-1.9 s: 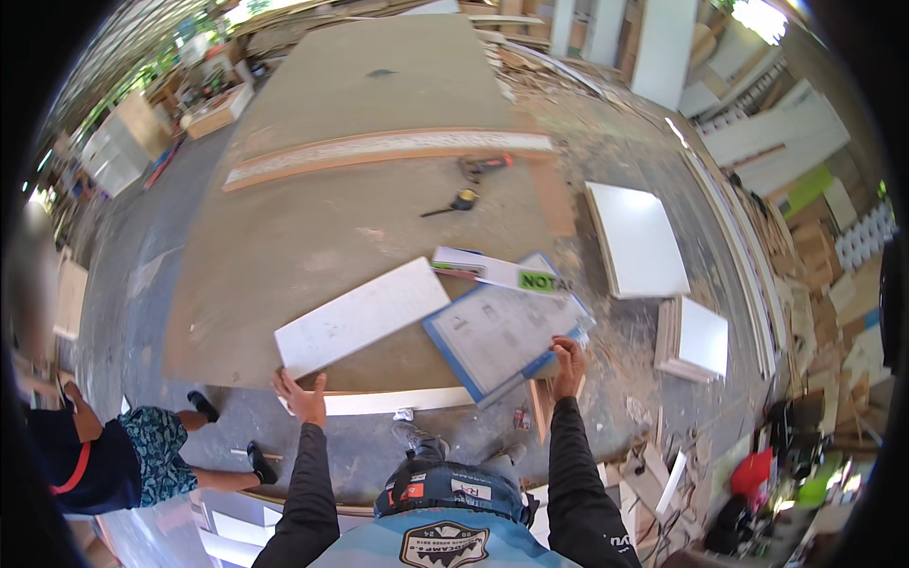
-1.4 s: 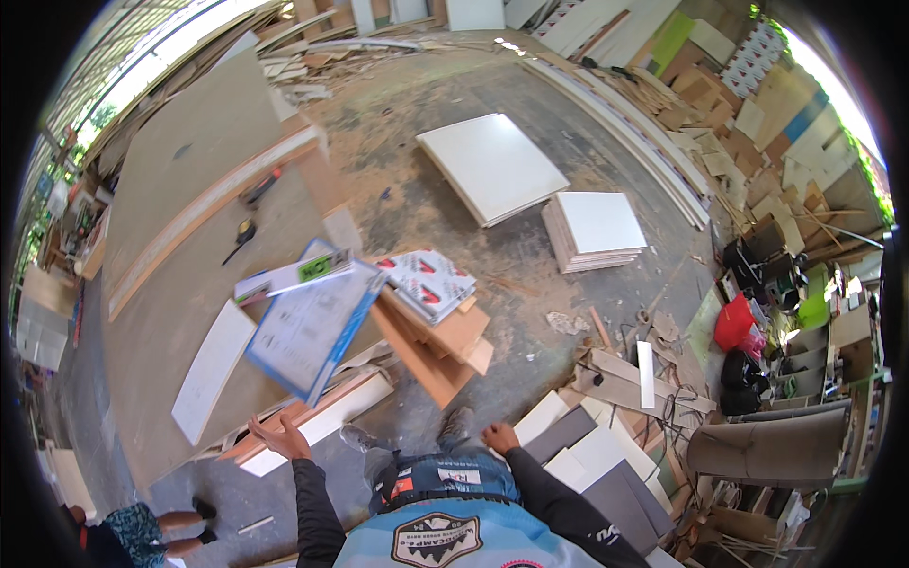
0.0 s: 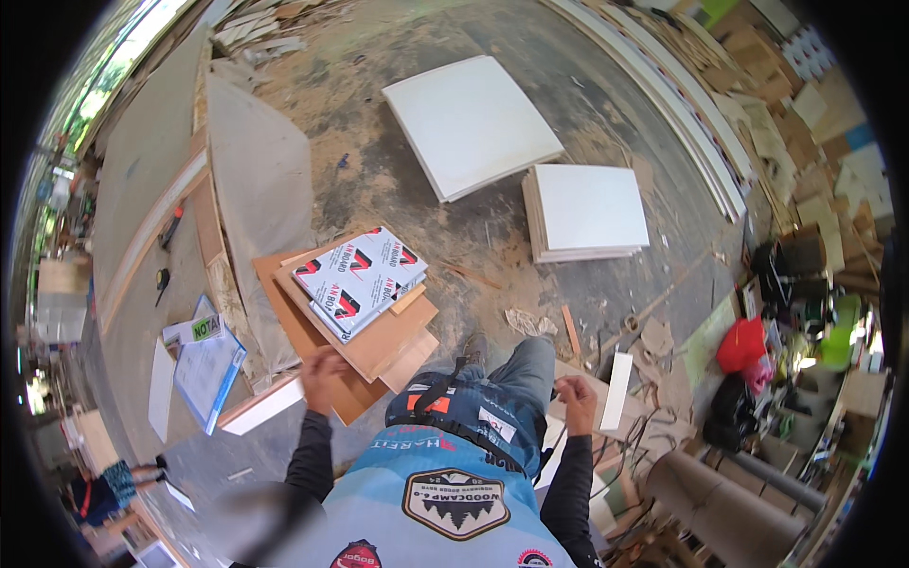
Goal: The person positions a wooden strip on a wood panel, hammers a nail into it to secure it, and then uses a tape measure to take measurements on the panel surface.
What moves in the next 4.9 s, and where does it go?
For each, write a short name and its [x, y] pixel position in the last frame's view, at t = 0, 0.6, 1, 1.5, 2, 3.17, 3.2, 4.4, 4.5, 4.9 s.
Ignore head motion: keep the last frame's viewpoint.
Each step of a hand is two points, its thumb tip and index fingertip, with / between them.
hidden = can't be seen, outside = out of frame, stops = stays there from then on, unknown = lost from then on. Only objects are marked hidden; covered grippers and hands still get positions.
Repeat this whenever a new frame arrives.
left hand: [332, 359]/[329, 349] [440, 271]/[434, 270] [432, 195]/[428, 192] [327, 132]/[322, 129] [316, 52]/[319, 59] [311, 19]/[309, 27] [311, 19]/[308, 27] [303, 25]/[296, 31] [306, 25]/[297, 34] [309, 20]/[299, 33]
right hand: [560, 382]/[558, 383] [492, 243]/[488, 236] [486, 150]/[476, 149] [441, 73]/[432, 73] [360, 62]/[362, 61] [322, 13]/[338, 13] [322, 12]/[338, 13] [307, 21]/[310, 23] stops

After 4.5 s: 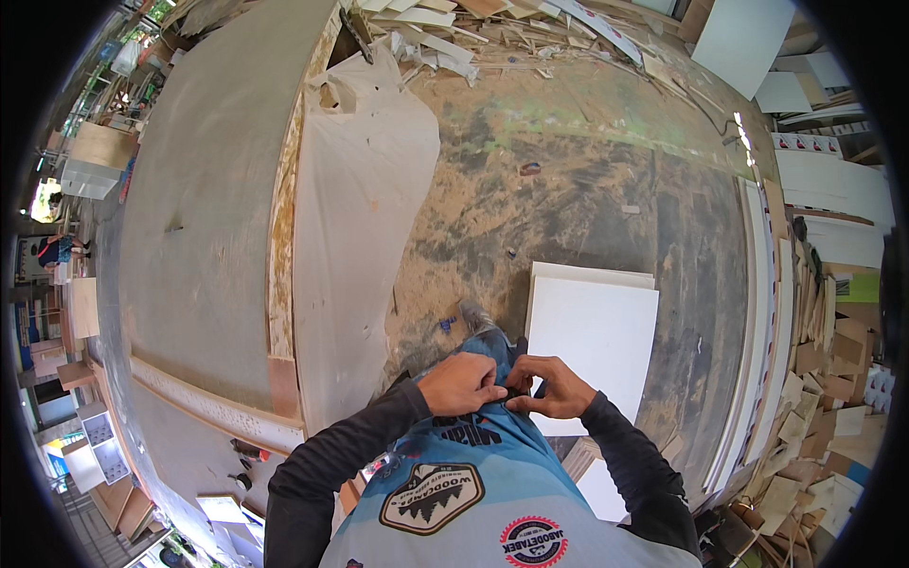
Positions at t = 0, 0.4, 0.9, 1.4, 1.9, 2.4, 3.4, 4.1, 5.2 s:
left hand: [504, 394]/[482, 387] [514, 392]/[486, 385] [509, 388]/[495, 383] [502, 377]/[489, 374] [530, 393]/[522, 377] [521, 398]/[510, 381] [430, 432]/[424, 412] [433, 393]/[428, 396] [514, 332]/[508, 325]
right hand: [509, 406]/[512, 390] [511, 404]/[517, 388] [511, 404]/[516, 386] [527, 399]/[527, 381] [546, 387]/[543, 379] [555, 394]/[546, 384] [541, 388]/[531, 370] [529, 330]/[515, 328] [510, 330]/[512, 318]

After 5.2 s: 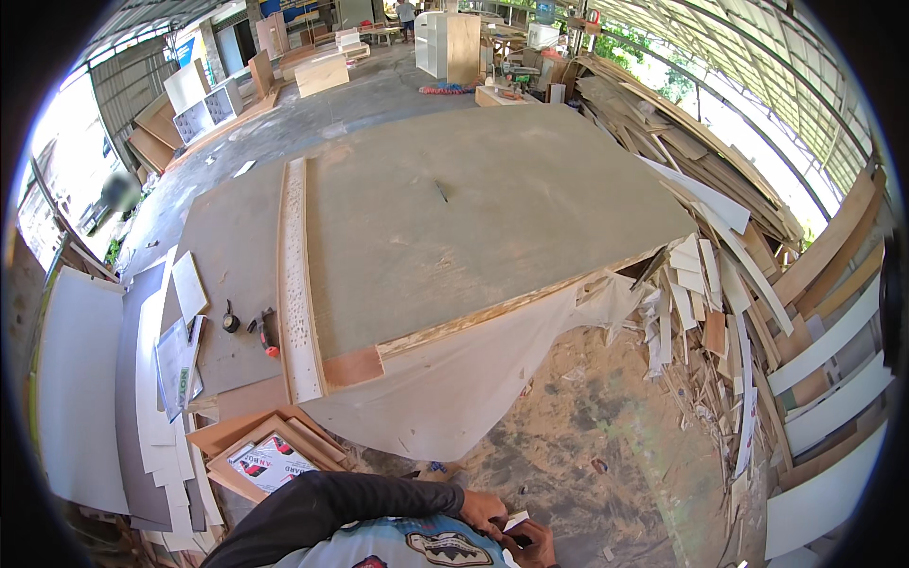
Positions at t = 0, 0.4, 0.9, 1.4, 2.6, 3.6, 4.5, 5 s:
claw hammer with red and black handle: [266, 331] [266, 331] [266, 331] [266, 331] [266, 331] [266, 331] [265, 312] [278, 300]
left hand: [498, 540]/[496, 532] [497, 546]/[491, 537] [472, 523]/[475, 513] [396, 531]/[395, 525] [281, 438]/[291, 442] [319, 377]/[310, 368] [265, 321]/[274, 323] [275, 316]/[280, 305]
right hand: [500, 537]/[509, 534] [504, 548]/[506, 545] [521, 539]/[519, 536] [442, 455]/[450, 448] [399, 374]/[419, 365] [311, 363]/[331, 367] [281, 318]/[280, 332] [281, 310]/[280, 309]

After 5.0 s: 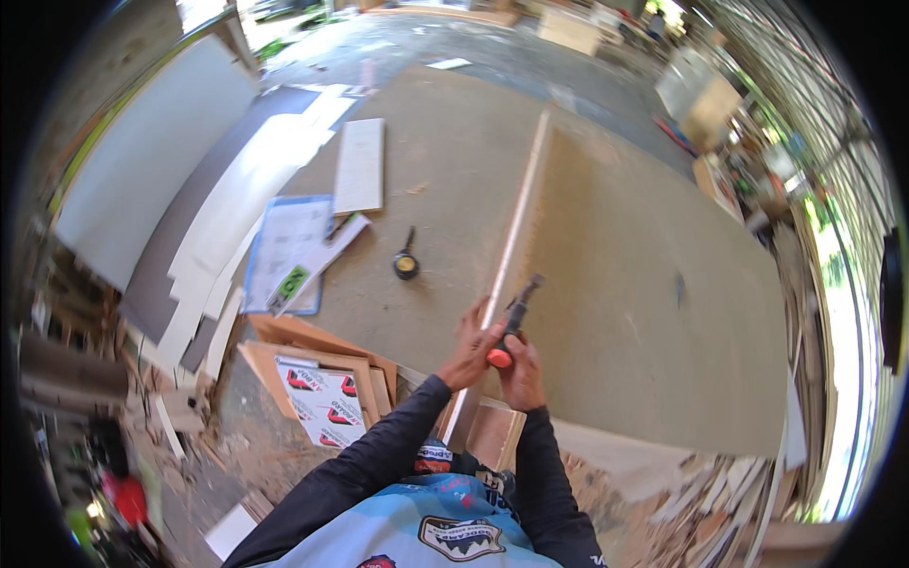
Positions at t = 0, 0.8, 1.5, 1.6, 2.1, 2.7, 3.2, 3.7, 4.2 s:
long wooden T-shaped guide strip with white face: [511, 256] [500, 257] [502, 260] [497, 257] [496, 256] [484, 254] [495, 234] [474, 256] [463, 280]
claw hammer with red and black handle: [514, 319] [535, 360] [520, 381] [511, 395] [491, 381] [480, 370] [467, 357] [467, 356] [458, 346]
left hand: [499, 336]/[502, 314] [461, 386]/[465, 344] [464, 382]/[471, 346] [461, 383]/[468, 348] [458, 376]/[465, 345] [443, 372]/[451, 343] [441, 366]/[449, 344] [403, 390]/[411, 356] [385, 422]/[392, 376]
right hand: [515, 339]/[506, 328] [530, 355]/[520, 362] [521, 378]/[512, 383] [511, 393]/[501, 398] [491, 375]/[481, 382] [478, 373]/[472, 381] [466, 354]/[461, 357] [474, 350]/[462, 356] [467, 344]/[454, 351]

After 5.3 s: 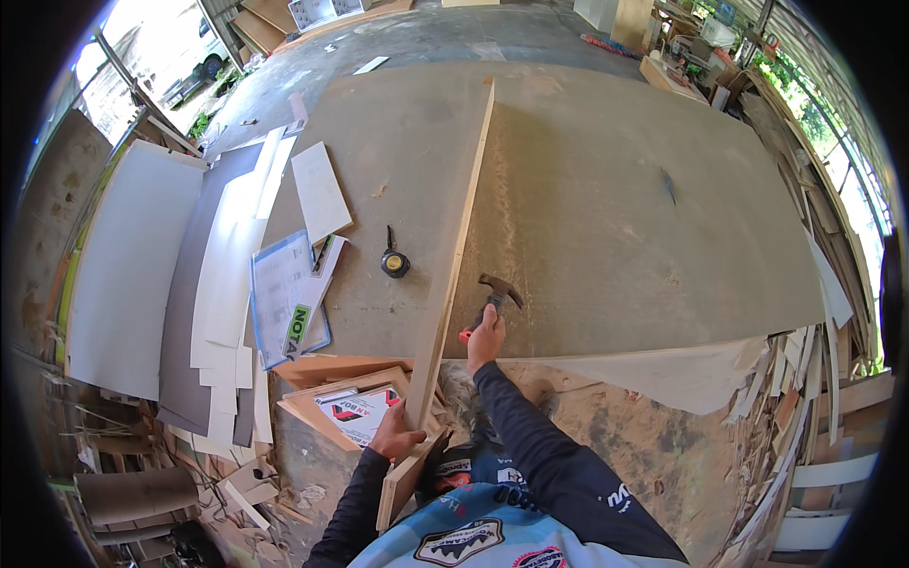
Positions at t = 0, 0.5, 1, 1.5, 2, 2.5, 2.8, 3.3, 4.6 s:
long wooden T-shaped guide strip with white face: [450, 270] [445, 275] [448, 270] [453, 266] [446, 270] [451, 296] [459, 314] [460, 313] [472, 225]
claw hammer with red and black handle: [491, 302] [489, 331] [467, 301] [472, 278] [481, 268] [492, 290] [498, 279] [537, 264] [588, 315]
left hand: [425, 433]/[419, 398] [422, 435]/[418, 405] [422, 442]/[416, 410] [423, 439]/[420, 409] [414, 444]/[412, 412] [398, 496]/[396, 466] [397, 506]/[393, 483] [399, 496]/[393, 476] [458, 385]/[449, 330]
right hand: [493, 307]/[480, 318] [479, 322]/[472, 331] [470, 299]/[459, 313] [473, 273]/[466, 284] [484, 264]/[474, 280] [494, 285]/[482, 294] [500, 280]/[488, 287] [535, 263]/[520, 270] [587, 315]/[582, 328]

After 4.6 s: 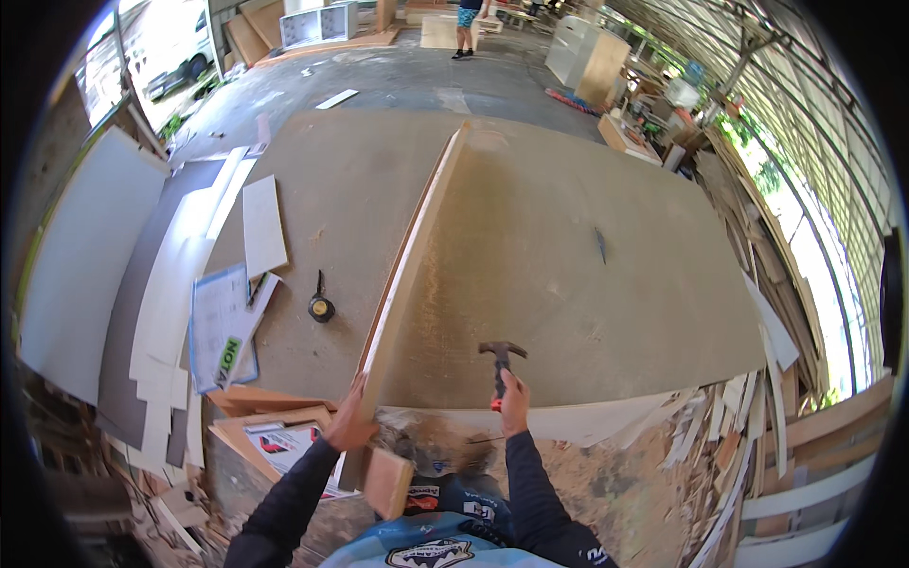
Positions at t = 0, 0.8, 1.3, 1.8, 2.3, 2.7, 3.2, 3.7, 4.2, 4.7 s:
long wooden T-shaped guide strip with white face: [398, 277] [467, 268] [450, 260] [447, 249] stops
claw hammer with red and black handle: [501, 371] [588, 407] [528, 364] [525, 354] [503, 337] stops
short white rectangular board: [263, 224] [263, 224] [263, 224] [263, 224] [263, 224] [263, 224] [285, 204] [309, 216] [357, 265] [360, 271]
left hand: [375, 429]/[368, 376] [474, 416]/[438, 377] [466, 396]/[424, 366] [350, 341]/[324, 332] [356, 325]/[323, 303] [356, 341]/[336, 327] [346, 330]/[321, 305] [347, 325]/[321, 307] [330, 321]/[296, 316] [330, 324]/[297, 315]
right hand: [503, 370]/[498, 383] [589, 408]/[578, 416] [535, 367]/[529, 379] [536, 356]/[531, 370] [468, 297]/[477, 290] [259, 279]/[295, 237] [324, 227]/[320, 187] [351, 245]/[351, 210] [395, 324]/[405, 302] [465, 361]/[480, 349]

